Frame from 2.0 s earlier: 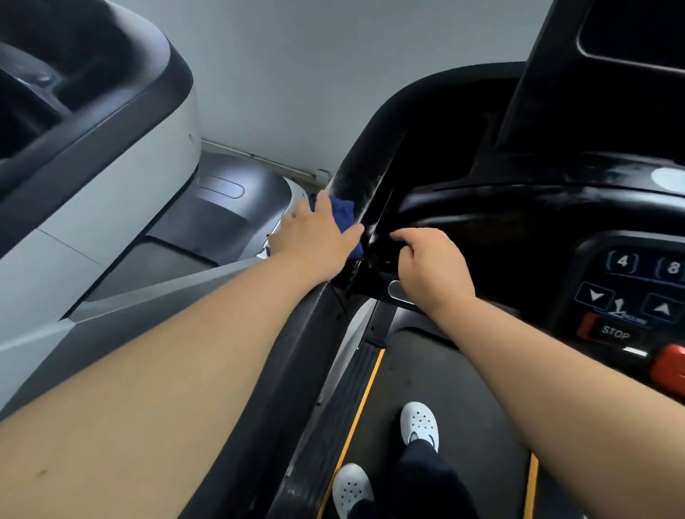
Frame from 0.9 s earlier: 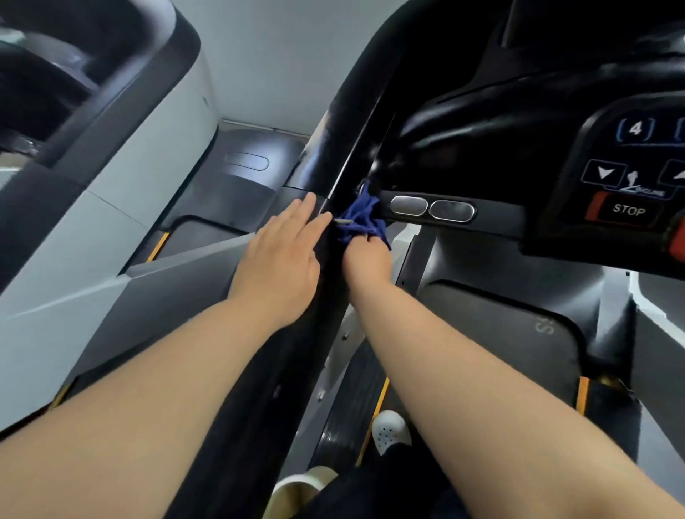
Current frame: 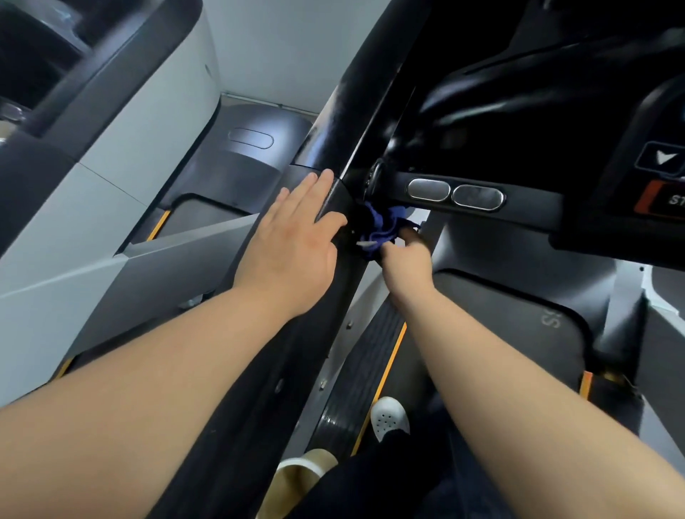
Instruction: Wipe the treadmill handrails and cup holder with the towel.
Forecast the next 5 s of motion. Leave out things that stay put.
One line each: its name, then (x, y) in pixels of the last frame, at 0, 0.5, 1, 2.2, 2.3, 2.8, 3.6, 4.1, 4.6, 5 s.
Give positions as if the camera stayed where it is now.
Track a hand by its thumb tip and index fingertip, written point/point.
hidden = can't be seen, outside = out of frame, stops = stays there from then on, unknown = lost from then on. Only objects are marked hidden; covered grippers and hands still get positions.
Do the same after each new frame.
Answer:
blue towel: (382, 227) (378, 215) outside outside outside outside outside outside outside outside
left hand: (319, 238)/(336, 226) (343, 246)/(350, 184) outside unknown
right hand: (378, 247)/(374, 224) (373, 229)/(364, 213) outside unknown

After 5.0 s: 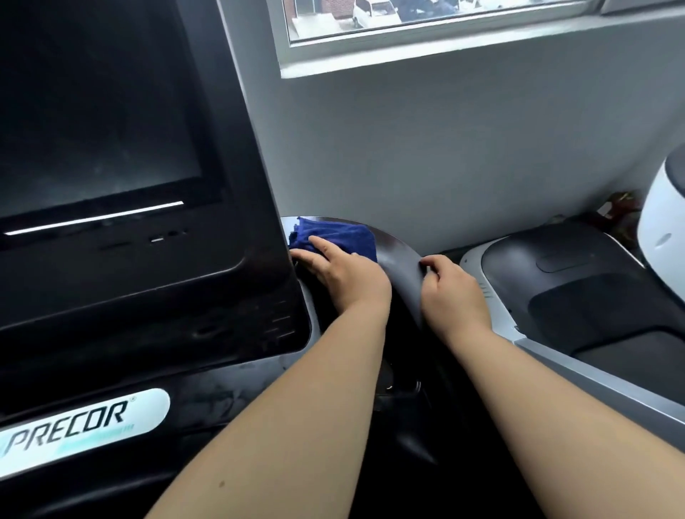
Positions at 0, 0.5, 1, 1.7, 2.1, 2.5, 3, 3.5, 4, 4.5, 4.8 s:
blue towel: (338, 238) (424, 299) (447, 300) (441, 273) (510, 385) (509, 394) (485, 378) outside outside outside (478, 370)
left hand: (349, 252)/(307, 238) (409, 322)/(410, 299) (433, 301)/(450, 282) (439, 259)/(429, 257) (506, 368)/(501, 355) (490, 401)/(495, 368) (486, 408)/(449, 352) outside outside outside/(516, 507) (478, 379)/(435, 337)
right hand: (435, 270)/(421, 259) (487, 309)/(464, 296) (510, 354)/(484, 329) (544, 406)/(515, 385) (580, 452)/(551, 435) (597, 473)/(562, 459) (603, 468)/(567, 452) outside outside outside outside

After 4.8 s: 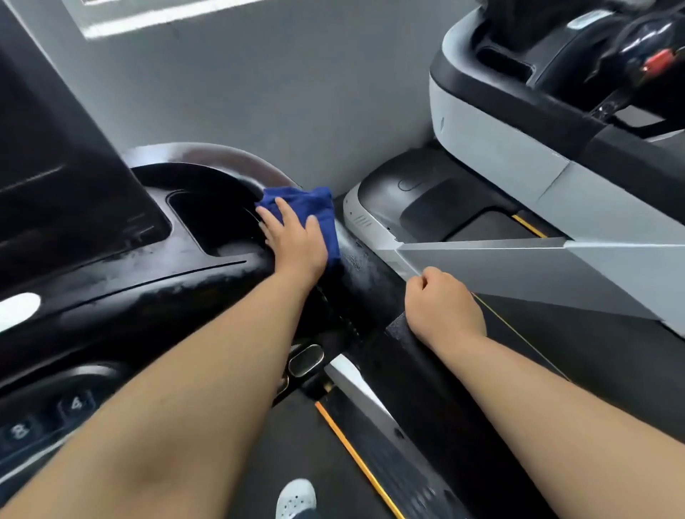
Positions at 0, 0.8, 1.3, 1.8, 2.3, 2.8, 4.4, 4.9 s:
blue towel: (307, 212) (361, 294) (320, 261) (360, 346) (306, 331) (249, 333) (293, 366) (270, 374)
left hand: (306, 215)/(273, 201) (241, 257)/(248, 259) (240, 258)/(255, 254) (221, 302)/(234, 266) (173, 337)/(195, 312) (186, 275)/(202, 275) (231, 448)/(240, 383) (231, 449)/(243, 380)
right hand: (425, 277)/(425, 297) (362, 338)/(361, 282) (325, 293)/(315, 244) (378, 375)/(375, 357) (334, 324)/(329, 312) (268, 316)/(275, 314) (305, 354)/(310, 346) (282, 363)/(288, 346)

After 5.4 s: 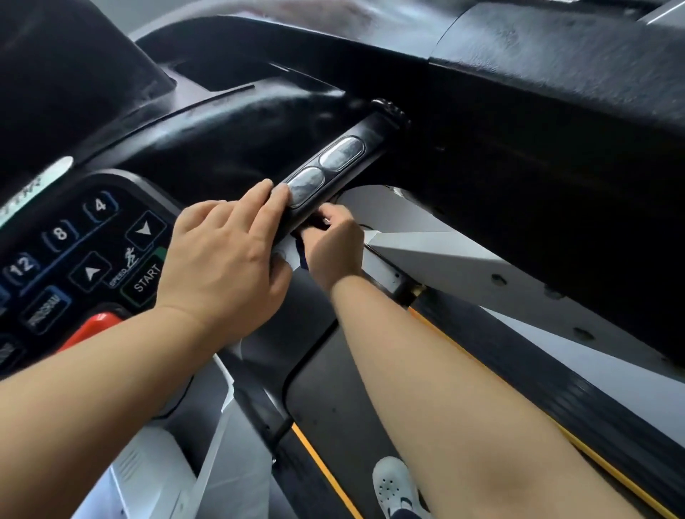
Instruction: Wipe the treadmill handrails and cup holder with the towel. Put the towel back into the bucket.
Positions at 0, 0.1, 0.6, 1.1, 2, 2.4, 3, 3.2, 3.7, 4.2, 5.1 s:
blue towel: (314, 248) (312, 254) (302, 281) (319, 242) (155, 133) outside outside outside hidden outside outside
left hand: (279, 252)/(273, 185) (277, 253)/(272, 187) (278, 252)/(271, 187) (262, 250)/(270, 190) (188, 146)/(173, 117) outside outside unknown
right hand: (303, 228)/(302, 215) (293, 249)/(290, 238) (304, 246)/(299, 238) (319, 249)/(323, 238) (202, 116)/(171, 64) outside unknown

